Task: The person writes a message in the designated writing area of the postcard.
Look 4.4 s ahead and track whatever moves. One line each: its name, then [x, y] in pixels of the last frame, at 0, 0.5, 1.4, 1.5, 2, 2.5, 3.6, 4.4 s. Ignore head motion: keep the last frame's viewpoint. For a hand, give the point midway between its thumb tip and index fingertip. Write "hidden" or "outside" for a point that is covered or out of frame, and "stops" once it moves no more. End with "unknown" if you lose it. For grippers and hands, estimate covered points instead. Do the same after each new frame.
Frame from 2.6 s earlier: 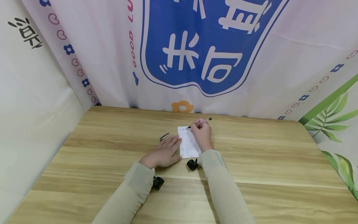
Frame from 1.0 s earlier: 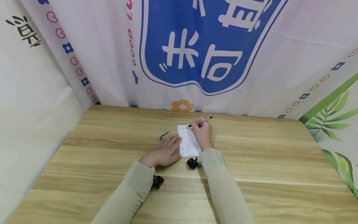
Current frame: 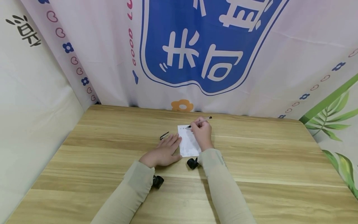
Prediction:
clear pen with black grip: [199, 123] [200, 123] [200, 122] [200, 122] [200, 122] [199, 122] [201, 122] [216, 122]
right hand: [188, 124] [188, 124] [188, 124] [188, 124] [188, 124] [188, 124] [190, 123] [205, 120]

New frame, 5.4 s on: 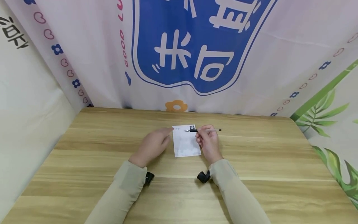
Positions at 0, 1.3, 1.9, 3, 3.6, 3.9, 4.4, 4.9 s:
clear pen with black grip: [202, 131] [202, 130] [201, 130] [201, 130] [200, 131] [199, 132] [197, 133] [195, 133]
black and clear pen cap: hidden [160, 135] [160, 136] [169, 136] [177, 138] stops
left hand: [167, 132] [154, 136] [153, 137] [162, 137] [169, 139] stops
right hand: [195, 129] [194, 128] [194, 128] [194, 128] [193, 129] [191, 130] [188, 131] [188, 131]

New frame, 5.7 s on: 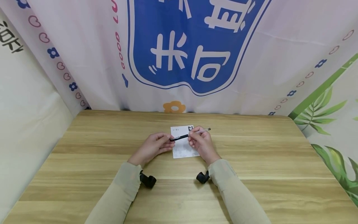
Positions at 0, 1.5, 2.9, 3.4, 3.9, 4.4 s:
clear pen with black grip: [194, 134] [193, 136] [187, 137] [183, 137] [182, 148] [183, 144]
black and clear pen cap: [175, 139] [178, 139] [172, 134] [169, 131] [172, 136] [173, 131]
left hand: [167, 138] [168, 141] [163, 132] [159, 128] [163, 130] [164, 129]
right hand: [186, 133] [185, 136] [179, 137] [178, 136] [176, 141] [176, 142]

